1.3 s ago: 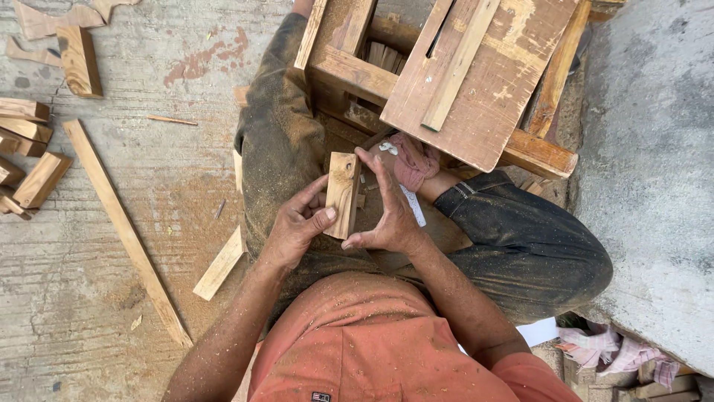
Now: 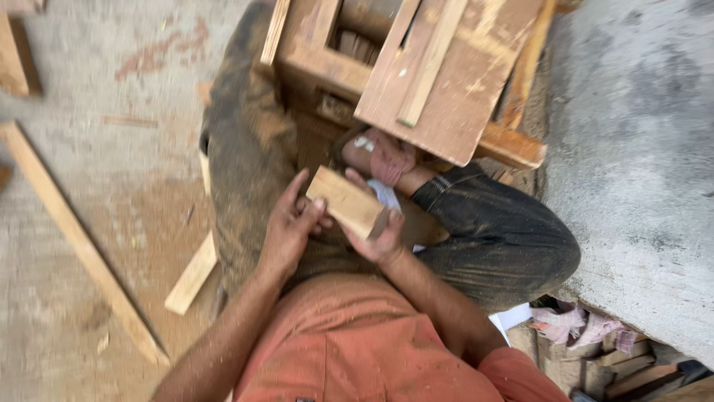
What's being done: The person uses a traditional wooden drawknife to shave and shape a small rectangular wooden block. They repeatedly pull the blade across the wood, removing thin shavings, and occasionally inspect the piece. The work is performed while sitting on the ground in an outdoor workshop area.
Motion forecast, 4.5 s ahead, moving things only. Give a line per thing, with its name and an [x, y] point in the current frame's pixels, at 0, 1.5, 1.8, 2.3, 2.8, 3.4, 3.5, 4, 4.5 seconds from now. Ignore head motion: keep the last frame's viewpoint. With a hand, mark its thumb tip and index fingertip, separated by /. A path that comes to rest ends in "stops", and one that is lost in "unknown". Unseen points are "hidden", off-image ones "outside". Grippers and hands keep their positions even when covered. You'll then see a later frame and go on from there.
small rectangular wooden block: [347, 202] [391, 86] [383, 81] [381, 74] [382, 75] [383, 75] [383, 74] stops
long wooden block with a dark knot hole: [204, 172] [204, 172] [204, 172] [204, 172] [168, 165] [249, 128] [249, 128] [241, 113] [240, 111]
left hand: [320, 203]/[307, 177] [386, 111]/[378, 72] [259, 128]/[240, 93] [220, 203]/[181, 181] [188, 189]/[161, 179] [249, 190]/[225, 151] [250, 186]/[227, 149] [252, 156]/[227, 122] [258, 152]/[232, 112]
right hand: [396, 214]/[349, 176] [394, 131]/[402, 86] [391, 121]/[399, 80] [381, 119]/[391, 72] [383, 120]/[392, 72] [382, 118]/[391, 73] stops

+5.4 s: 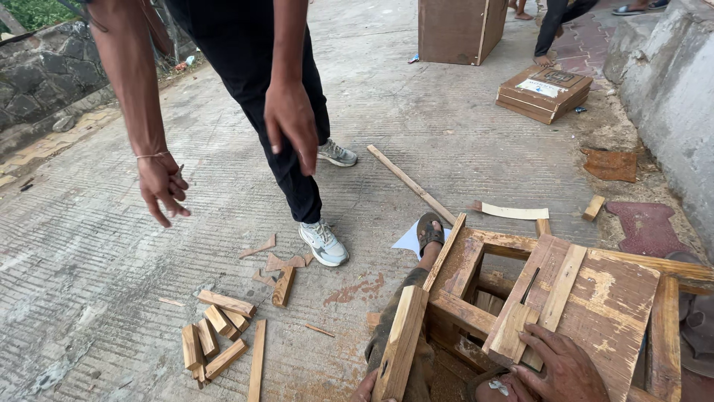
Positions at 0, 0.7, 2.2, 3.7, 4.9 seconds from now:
long wooden block with a dark knot hole: [400, 346] [400, 347] [399, 346] [382, 332] [404, 345]
left hand: [410, 382]/[398, 345] [401, 384]/[390, 354] [409, 386]/[397, 349] [376, 370]/[373, 342] [401, 375]/[396, 347]

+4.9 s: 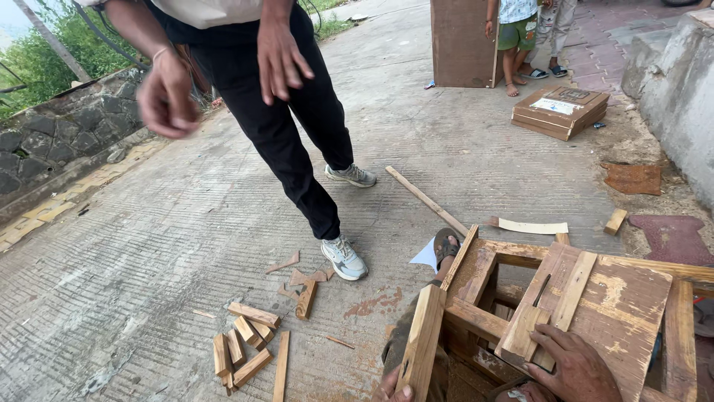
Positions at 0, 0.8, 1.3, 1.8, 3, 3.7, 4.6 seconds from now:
small rectangular wooden block: [524, 334] [531, 351] [531, 345] [534, 345] [529, 339] [527, 336] [528, 332]
long wooden block with a dark knot hole: [421, 346] [434, 386] [446, 394] [448, 389] [442, 382] [437, 378] [438, 374]
left hand: [417, 371]/[413, 348] outside/[403, 383] outside/[421, 390] outside/[421, 385] outside/[414, 374] outside/[408, 368] outside/[411, 364]
right hand: [529, 369]/[534, 333] [532, 395]/[540, 361] [540, 392]/[543, 351] [541, 394]/[544, 352] [529, 383]/[538, 348] [525, 381]/[535, 347] [525, 376]/[536, 343]

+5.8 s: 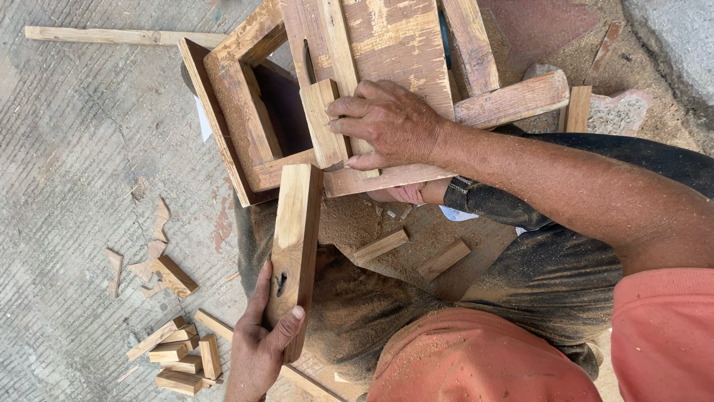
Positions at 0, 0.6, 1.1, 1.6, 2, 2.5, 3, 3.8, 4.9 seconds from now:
small rectangular wooden block: [326, 123] [326, 120] [325, 116] [324, 114] [325, 111] [324, 109] [324, 107] [323, 104] [320, 100]
long wooden block with a dark knot hole: [293, 252] [293, 249] [292, 245] [292, 242] [293, 239] [291, 237] [291, 235] [293, 233] [290, 228]
left hand: [300, 307]/[266, 268] [300, 304]/[267, 266] [300, 300]/[267, 262] [298, 297]/[266, 259] [298, 294]/[265, 256] [297, 293]/[264, 257] [298, 289]/[263, 253] [301, 284]/[266, 248] [299, 283]/[263, 243]
right hand: [354, 169]/[339, 126] [354, 166]/[339, 123] [352, 160]/[337, 118] [353, 157]/[339, 116] [353, 156]/[338, 114] [352, 155]/[337, 113] [352, 152]/[336, 109] [349, 147]/[335, 104] [344, 144]/[332, 101]

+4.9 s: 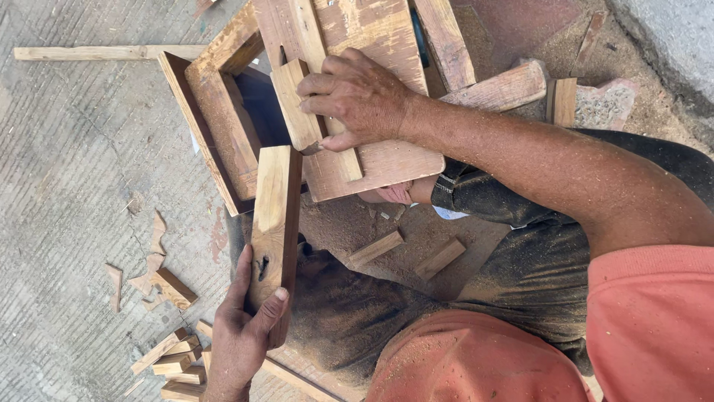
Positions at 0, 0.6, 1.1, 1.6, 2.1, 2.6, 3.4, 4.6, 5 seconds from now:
small rectangular wooden block: [298, 105] [297, 103] [298, 99] [297, 96] [296, 94] [294, 88] [295, 84] [295, 78] [296, 74]
long wooden block with a dark knot hole: [274, 234] [275, 232] [276, 228] [275, 226] [274, 223] [272, 218] [274, 214] [274, 208] [273, 205]
left hand: [284, 289]/[248, 251] [285, 288]/[247, 249] [289, 284]/[248, 245] [289, 283]/[249, 244] [288, 281]/[247, 243] [286, 276]/[244, 236] [288, 272]/[245, 233] [287, 263]/[243, 224] [288, 259]/[243, 222]
right hand: [325, 147]/[310, 105] [328, 145]/[310, 104] [330, 139]/[312, 98] [329, 137]/[310, 96] [328, 134]/[310, 93] [327, 129]/[309, 87] [327, 125]/[309, 82] [329, 121]/[308, 77] [328, 117]/[309, 75]

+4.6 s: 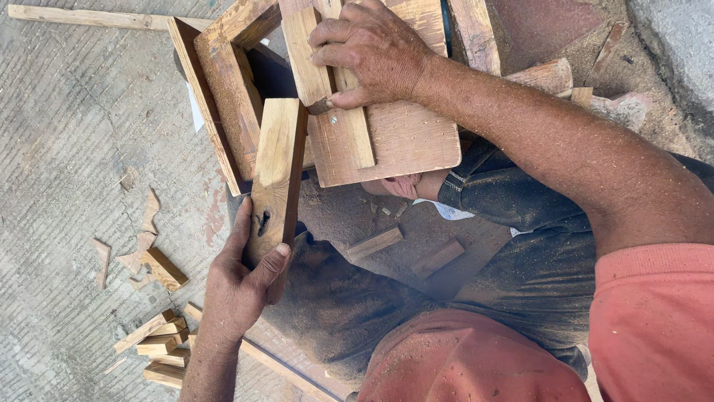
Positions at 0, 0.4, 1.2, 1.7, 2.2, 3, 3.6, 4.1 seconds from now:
small rectangular wooden block: [308, 57] [308, 54] [309, 51] [311, 50] [312, 46] [311, 41] [311, 35] [311, 31]
long wooden block with a dark knot hole: [277, 190] [276, 186] [278, 182] [280, 180] [281, 177] [278, 169] [279, 166] [278, 163]
left hand: [287, 247]/[244, 204] [288, 243]/[243, 202] [290, 237]/[245, 196] [292, 235]/[247, 193] [292, 233]/[247, 190] [292, 225]/[247, 182] [291, 220]/[247, 177] [291, 217]/[247, 172]
right hand: [338, 105]/[321, 58] [338, 102]/[322, 55] [340, 96]/[324, 52] [340, 94]/[325, 51] [341, 90]/[326, 48] [339, 82]/[327, 43] [341, 78]/[326, 39] [340, 76]/[325, 35]

